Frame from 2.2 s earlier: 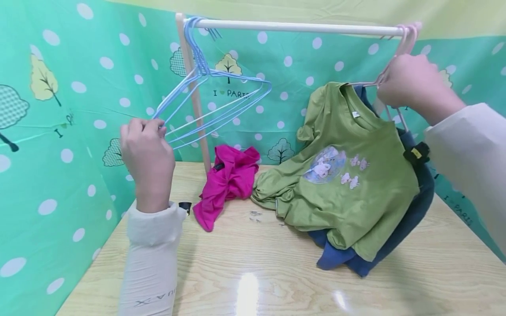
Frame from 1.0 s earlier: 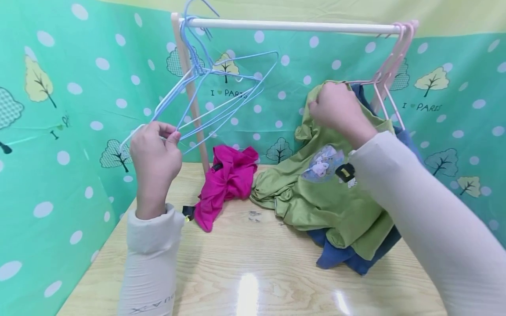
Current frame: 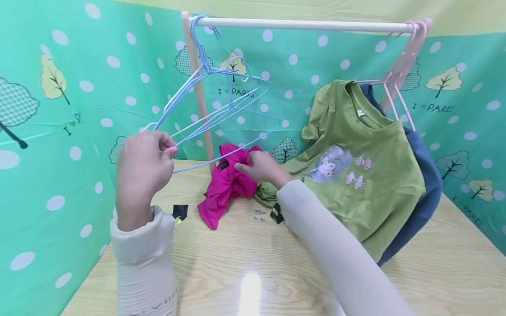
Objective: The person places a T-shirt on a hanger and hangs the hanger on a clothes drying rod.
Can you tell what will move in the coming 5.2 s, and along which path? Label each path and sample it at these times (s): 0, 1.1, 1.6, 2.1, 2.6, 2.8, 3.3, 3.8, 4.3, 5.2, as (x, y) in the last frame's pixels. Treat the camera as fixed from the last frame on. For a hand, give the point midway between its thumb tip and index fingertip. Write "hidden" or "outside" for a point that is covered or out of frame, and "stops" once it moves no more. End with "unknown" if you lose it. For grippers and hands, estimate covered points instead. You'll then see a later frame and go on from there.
blue wire hanger: (228, 133) (223, 144) (218, 153) (217, 160) (219, 160) (222, 160) (230, 156) (237, 151) (236, 146) (247, 145)
magenta T-shirt: (229, 180) hidden (245, 194) (246, 193) (246, 193) (246, 193) (245, 192) (245, 188) (247, 185) (255, 185)
left hand: (169, 150) (164, 158) (157, 163) (152, 166) (156, 169) (165, 169) (172, 168) (178, 164) (166, 160) (177, 155)

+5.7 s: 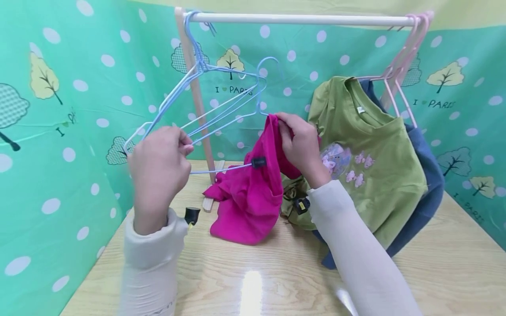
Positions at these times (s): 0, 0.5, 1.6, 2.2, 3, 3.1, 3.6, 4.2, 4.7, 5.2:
blue wire hanger: (251, 140) (256, 138) (266, 143) (275, 144) (287, 142) (288, 142) (294, 138) (289, 134) stops
magenta T-shirt: (254, 184) (256, 182) (262, 192) (263, 177) (268, 171) (269, 169) (265, 168) (252, 162) (246, 163) (245, 163)
left hand: (182, 148) (187, 148) (260, 169) (283, 190) (266, 193) (264, 190) (241, 168) (216, 148) (208, 149) (205, 136)
right hand: (274, 115) (266, 112) (286, 122) (295, 129) (307, 127) (310, 126) (316, 125) (310, 126) (309, 128) (306, 129)

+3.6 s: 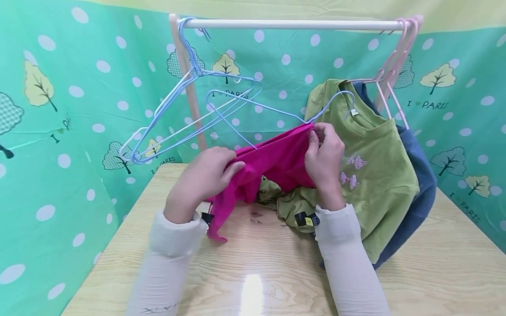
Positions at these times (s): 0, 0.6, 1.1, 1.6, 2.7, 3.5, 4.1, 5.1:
blue wire hanger: (289, 140) (284, 137) (284, 140) (283, 139) (276, 140) (267, 142) (258, 140) (252, 140)
magenta T-shirt: (261, 170) (247, 165) (242, 167) (241, 166) (233, 168) (237, 174) stops
left hand: (237, 171) (212, 151) (203, 153) (200, 140) (185, 144) (214, 141) (207, 136) (213, 134)
right hand: (310, 127) (305, 129) (303, 131) (301, 131) (297, 131) (282, 132) (284, 131) (288, 135)

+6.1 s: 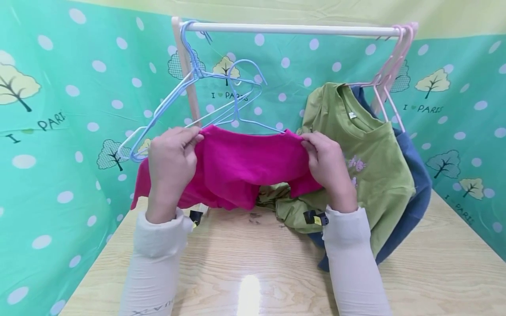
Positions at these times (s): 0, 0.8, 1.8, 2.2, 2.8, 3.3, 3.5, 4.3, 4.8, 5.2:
blue wire hanger: (239, 137) (261, 150) (280, 147) (282, 146) (274, 147) stops
magenta T-shirt: (236, 167) (245, 178) (244, 175) (243, 173) (246, 176) stops
left hand: (197, 130) (228, 149) (200, 150) (192, 148) (219, 148) (217, 146) (220, 146) (223, 151) stops
right hand: (298, 139) (278, 142) (299, 140) (301, 136) (293, 137) (294, 138) (297, 132) (274, 135) (282, 133) (279, 126)

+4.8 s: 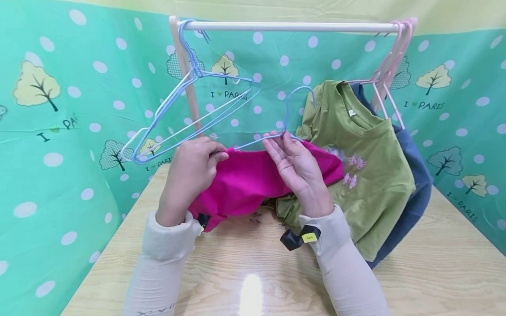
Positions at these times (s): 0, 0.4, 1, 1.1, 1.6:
blue wire hanger: (277, 147) (275, 145) (283, 113) (284, 109) (282, 92)
magenta T-shirt: (247, 180) (245, 178) (256, 159) (258, 156) (263, 147)
left hand: (224, 155) (222, 154) (200, 153) (198, 156) (191, 150)
right hand: (281, 131) (277, 125) (278, 92) (278, 87) (274, 67)

